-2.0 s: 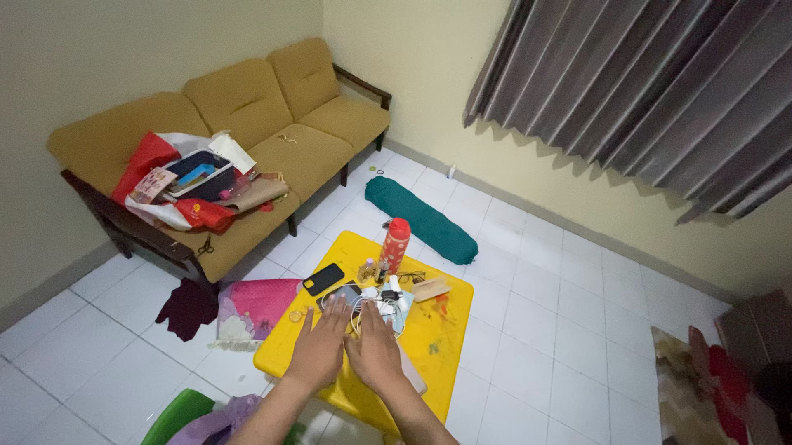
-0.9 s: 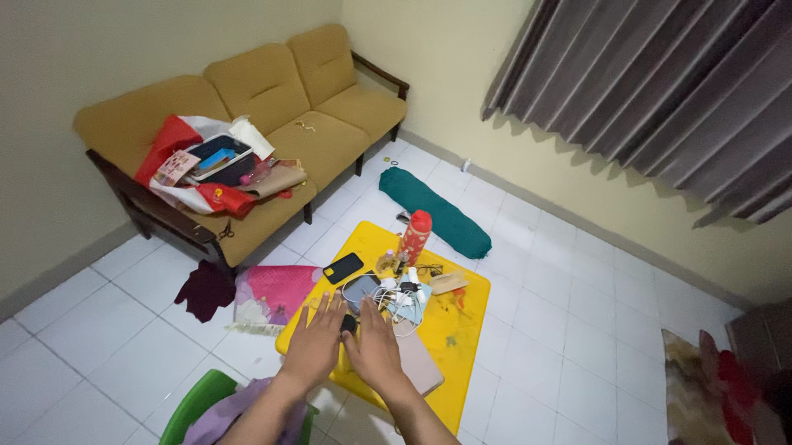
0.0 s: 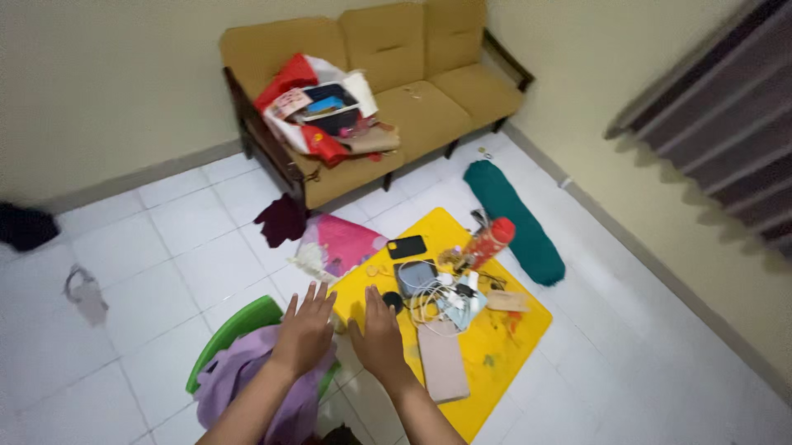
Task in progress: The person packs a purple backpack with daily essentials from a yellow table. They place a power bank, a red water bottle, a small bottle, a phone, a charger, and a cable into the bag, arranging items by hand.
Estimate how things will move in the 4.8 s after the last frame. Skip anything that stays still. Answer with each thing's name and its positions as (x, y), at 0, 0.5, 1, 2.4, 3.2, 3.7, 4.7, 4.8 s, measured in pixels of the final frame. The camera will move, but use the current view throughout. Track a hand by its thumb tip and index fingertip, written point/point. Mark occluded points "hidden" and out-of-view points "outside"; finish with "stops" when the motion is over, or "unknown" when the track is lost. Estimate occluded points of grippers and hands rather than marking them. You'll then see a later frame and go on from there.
purple backpack: (257, 386) (257, 386) (244, 397) (323, 326) (389, 340) (357, 328) (351, 309) (352, 311)
left hand: (326, 326)/(330, 293) (249, 357)/(244, 329) (220, 376)/(215, 347) (299, 316)/(286, 287) (365, 281)/(364, 271) (322, 250)/(319, 248) (333, 258)/(329, 256) (335, 262)/(331, 257)
right hand: (350, 321)/(370, 289) (282, 339)/(288, 318) (259, 367)/(257, 330) (371, 288)/(370, 276) (426, 336)/(454, 312) (422, 340)/(421, 336) (408, 327)/(412, 317) (403, 327)/(404, 317)

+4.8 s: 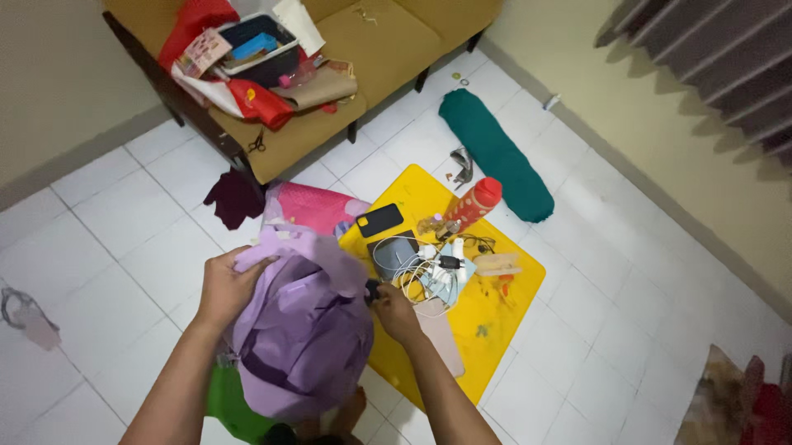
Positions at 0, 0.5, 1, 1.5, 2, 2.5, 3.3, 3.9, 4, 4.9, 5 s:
purple backpack: (301, 321) (298, 295) (309, 287) (325, 284) (351, 292) (364, 286) (378, 313) (378, 311) (378, 310) (370, 285) (371, 288)
round black case: (372, 290) (372, 290) (373, 296) (406, 275) (449, 271) (389, 317) hidden hidden hidden (373, 300) (373, 300)
left hand: (273, 260)/(268, 252) (272, 245)/(268, 245) (286, 245)/(284, 245) (293, 238)/(293, 242) (324, 229)/(324, 226) (335, 214)/(339, 210) (348, 230)/(355, 230) (345, 223)/(356, 228) (345, 226)/(360, 231) (325, 243)/(322, 247) (329, 248)/(326, 249)
right hand: (375, 304)/(375, 291) (363, 302)/(363, 288) (370, 312)/(365, 288) (401, 295)/(414, 262) (429, 291)/(462, 252) (379, 344)/(395, 288) (386, 295)/(385, 284) (396, 309)/(401, 307) (408, 318)/(434, 292) (425, 307)/(437, 302) (425, 306)/(436, 302)

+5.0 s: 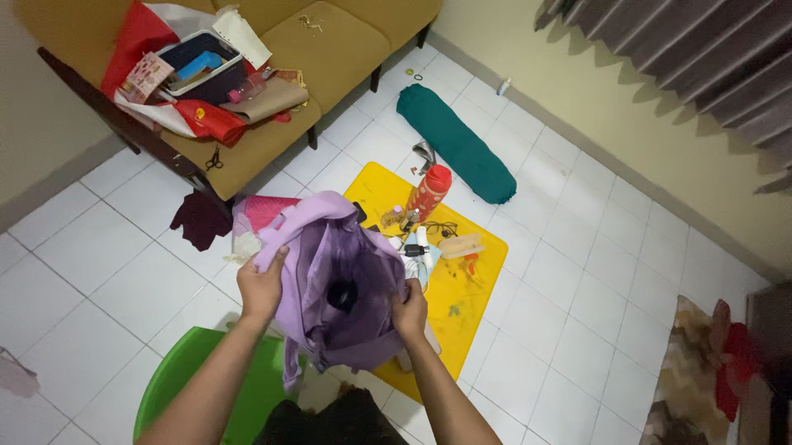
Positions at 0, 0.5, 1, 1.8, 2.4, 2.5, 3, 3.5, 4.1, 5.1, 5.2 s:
purple backpack: (334, 282) (361, 291) (389, 278) (393, 258) (392, 256) (391, 256) (388, 263) (386, 280) (345, 306) stops
pale pink tablet case: (428, 344) (428, 344) (428, 344) (428, 344) (430, 306) (434, 303) (452, 311) (450, 296) (404, 310) (376, 311) (376, 307)
left hand: (284, 248)/(283, 250) (329, 276)/(310, 256) (370, 289)/(359, 276) (395, 293)/(392, 277) (392, 287)/(390, 272) (394, 286)/(388, 273) (386, 288)/(367, 271) (365, 291)/(371, 288) (382, 288)/(375, 302) (345, 270)/(360, 274) (338, 264)/(353, 272)
right hand: (391, 292)/(402, 286) (403, 294)/(407, 288) (423, 306)/(422, 302) (392, 352)/(422, 311) (401, 355)/(424, 306) (401, 353)/(424, 305) (420, 355)/(453, 320) (429, 323)/(441, 308) (363, 326)/(392, 290) (385, 288)/(382, 275) (387, 286)/(389, 272)

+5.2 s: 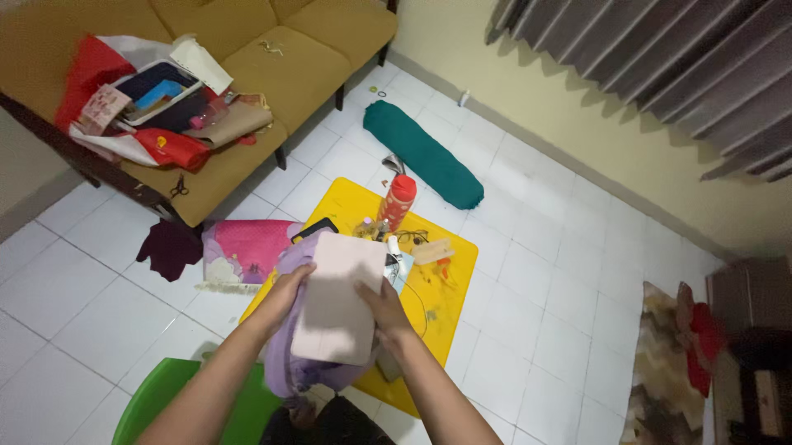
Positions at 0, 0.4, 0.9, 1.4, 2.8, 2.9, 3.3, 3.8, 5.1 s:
purple backpack: (287, 324) (305, 315) (317, 324) (322, 322) (316, 316) (314, 314) (311, 311) (308, 310) (304, 313)
pale pink tablet case: (340, 298) (356, 264) (364, 258) (363, 258) (297, 319) (296, 315) hidden hidden hidden
left hand: (308, 268)/(324, 276) (288, 279)/(297, 281) (305, 292)/(298, 294) (292, 314)/(279, 294) (279, 308)/(263, 304) (279, 309)/(264, 305) (271, 308)/(257, 307) (275, 305)/(262, 304) (267, 308)/(255, 308)
right hand: (357, 285)/(359, 272) (372, 259)/(379, 244) (376, 255)/(377, 238) (376, 258)/(371, 242) (303, 287)/(285, 291) (302, 285)/(286, 290) (300, 278)/(284, 273) (291, 288)/(276, 280) (279, 308)/(261, 292)

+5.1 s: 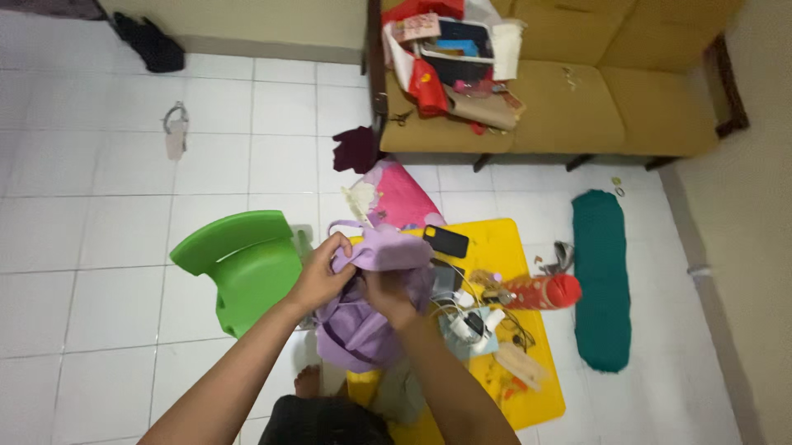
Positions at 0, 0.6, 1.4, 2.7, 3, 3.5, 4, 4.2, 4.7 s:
purple backpack: (369, 299) (376, 322) (388, 334) (377, 324) (379, 322) (380, 330) (379, 329) (376, 332) (370, 335)
gray tablet with scribbled back: (396, 391) (396, 391) (396, 391) (396, 391) (395, 400) (398, 396) (425, 405) (429, 404) (414, 396)
left hand: (354, 265)/(347, 256) (387, 329)/(385, 297) (412, 375)/(406, 349) (395, 372)/(394, 351) (395, 369)/(394, 350) (383, 348)/(380, 332) (371, 312)/(365, 308) (372, 305)/(367, 299) (380, 309)/(376, 299)
right hand: (360, 271)/(362, 248) (418, 338)/(417, 331) (423, 390)/(427, 382) (378, 383)/(434, 379) (387, 381)/(437, 382) (405, 375)/(418, 361) (435, 384)/(439, 368) (446, 376)/(450, 363) (436, 356)/(434, 344)

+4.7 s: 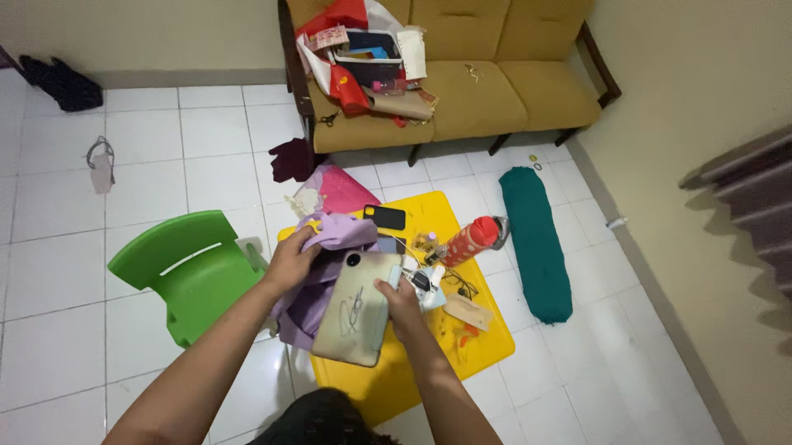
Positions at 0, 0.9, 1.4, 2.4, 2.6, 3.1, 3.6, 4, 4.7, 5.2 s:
purple backpack: (316, 272) (342, 277) (340, 272) (320, 249) (320, 247) (314, 242) (323, 249) (327, 259) (338, 268) (340, 262)
gray tablet with scribbled back: (358, 307) (354, 261) (352, 260) hidden hidden hidden hidden hidden hidden hidden
left hand: (321, 246)/(316, 241) (333, 240)/(327, 233) (321, 244)/(323, 231) (308, 235)/(310, 219) (309, 234)/(310, 215) (303, 231)/(302, 213) (308, 238)/(308, 222) (314, 251)/(314, 230) (352, 282)/(343, 248) (362, 287)/(354, 262)
right hand: (378, 283)/(377, 276) (372, 241)/(374, 236) (368, 234)/(376, 229) (301, 230)/(295, 223) (296, 239)/(287, 239) (301, 232)/(300, 234) (306, 233)/(301, 228) (338, 261)/(339, 252) (401, 294)/(401, 290) (395, 309)/(397, 308)

